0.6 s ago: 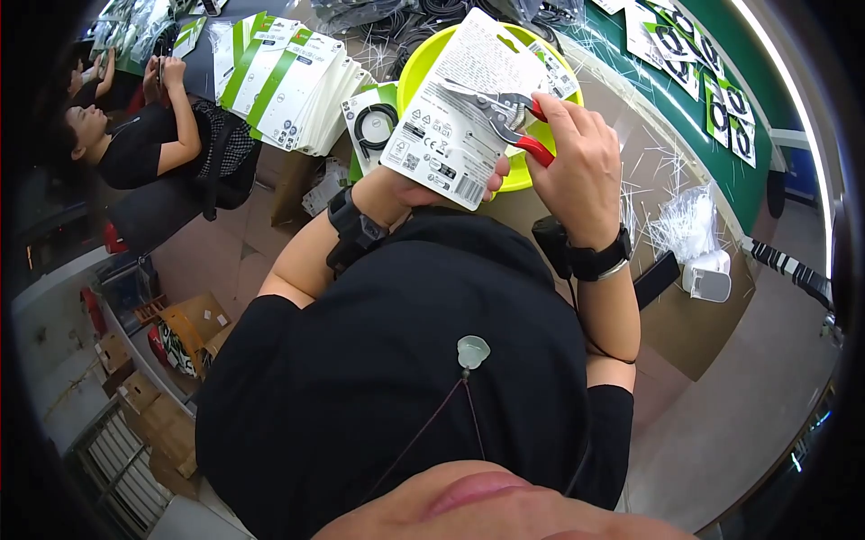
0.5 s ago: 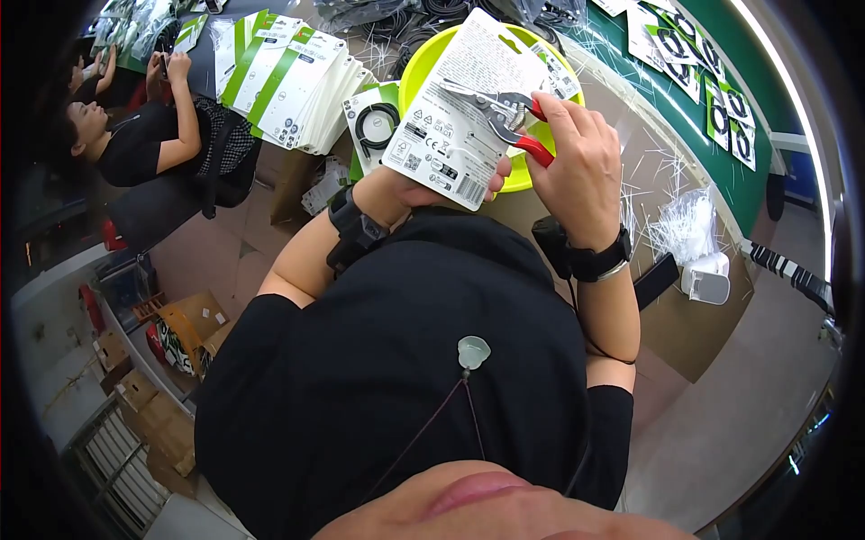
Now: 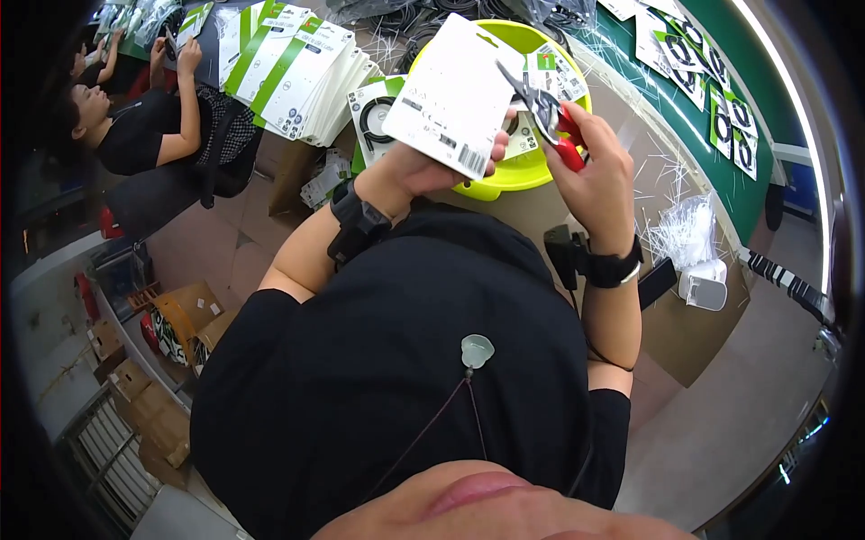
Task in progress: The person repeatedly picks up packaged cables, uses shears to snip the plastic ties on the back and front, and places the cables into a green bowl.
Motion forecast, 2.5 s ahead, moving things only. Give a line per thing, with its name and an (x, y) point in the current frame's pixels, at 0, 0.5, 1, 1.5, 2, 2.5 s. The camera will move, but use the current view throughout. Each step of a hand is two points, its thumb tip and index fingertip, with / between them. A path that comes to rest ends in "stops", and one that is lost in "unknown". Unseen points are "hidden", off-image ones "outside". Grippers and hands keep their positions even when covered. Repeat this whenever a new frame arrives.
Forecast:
black cable on green-and-white card: (454, 97) (453, 90) (452, 82) (446, 75) (452, 71) (440, 71)
red-handled metal shears: (546, 115) (513, 143) (557, 139) (517, 148) (502, 145) (459, 97)
left hand: (453, 93)/(508, 110) (444, 86)/(497, 88) (429, 80)/(449, 68) (428, 76)/(438, 55) (429, 70)/(443, 55) (412, 92)/(417, 73)
right hand: (546, 159)/(554, 109) (543, 170)/(539, 125) (569, 170)/(577, 127) (544, 178)/(547, 137) (525, 171)/(528, 130) (480, 125)/(490, 91)

